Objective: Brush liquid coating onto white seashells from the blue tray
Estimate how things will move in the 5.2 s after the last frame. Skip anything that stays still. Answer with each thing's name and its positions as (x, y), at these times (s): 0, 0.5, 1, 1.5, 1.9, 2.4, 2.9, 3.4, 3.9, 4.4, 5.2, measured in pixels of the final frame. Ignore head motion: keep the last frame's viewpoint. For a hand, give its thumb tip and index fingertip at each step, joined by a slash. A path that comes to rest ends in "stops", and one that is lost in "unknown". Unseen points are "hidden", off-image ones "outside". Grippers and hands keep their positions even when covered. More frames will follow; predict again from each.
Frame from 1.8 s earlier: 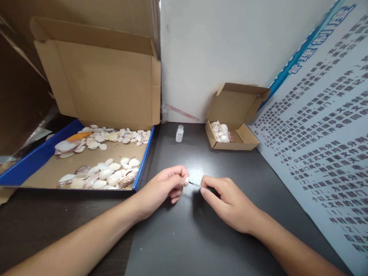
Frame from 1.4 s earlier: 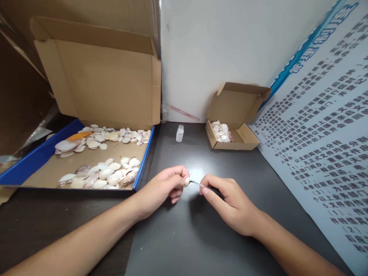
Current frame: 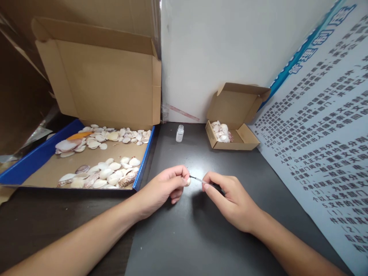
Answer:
small brush with black cap handle: (208, 184) (207, 191) (207, 185) (209, 168) (212, 174) (210, 182) (214, 176) (210, 179) stops
right hand: (204, 187)/(208, 197) (201, 192)/(207, 202) (202, 188)/(207, 197) (203, 166)/(208, 178) (208, 170)/(218, 181) (205, 178)/(217, 188) (207, 175)/(217, 184) (203, 176)/(214, 185) (205, 179)/(213, 188) (203, 180)/(209, 188) (204, 178)/(211, 186)

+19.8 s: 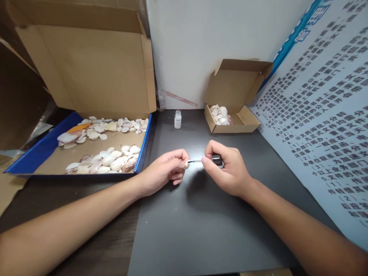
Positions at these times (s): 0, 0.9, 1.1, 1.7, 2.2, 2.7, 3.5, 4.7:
left hand: (189, 165)/(185, 166) (190, 165)/(185, 165) (189, 165)/(184, 166) (189, 165)/(184, 166) (187, 165)/(184, 165) (188, 161)/(185, 163) (188, 160)/(186, 162) (189, 157)/(185, 160)

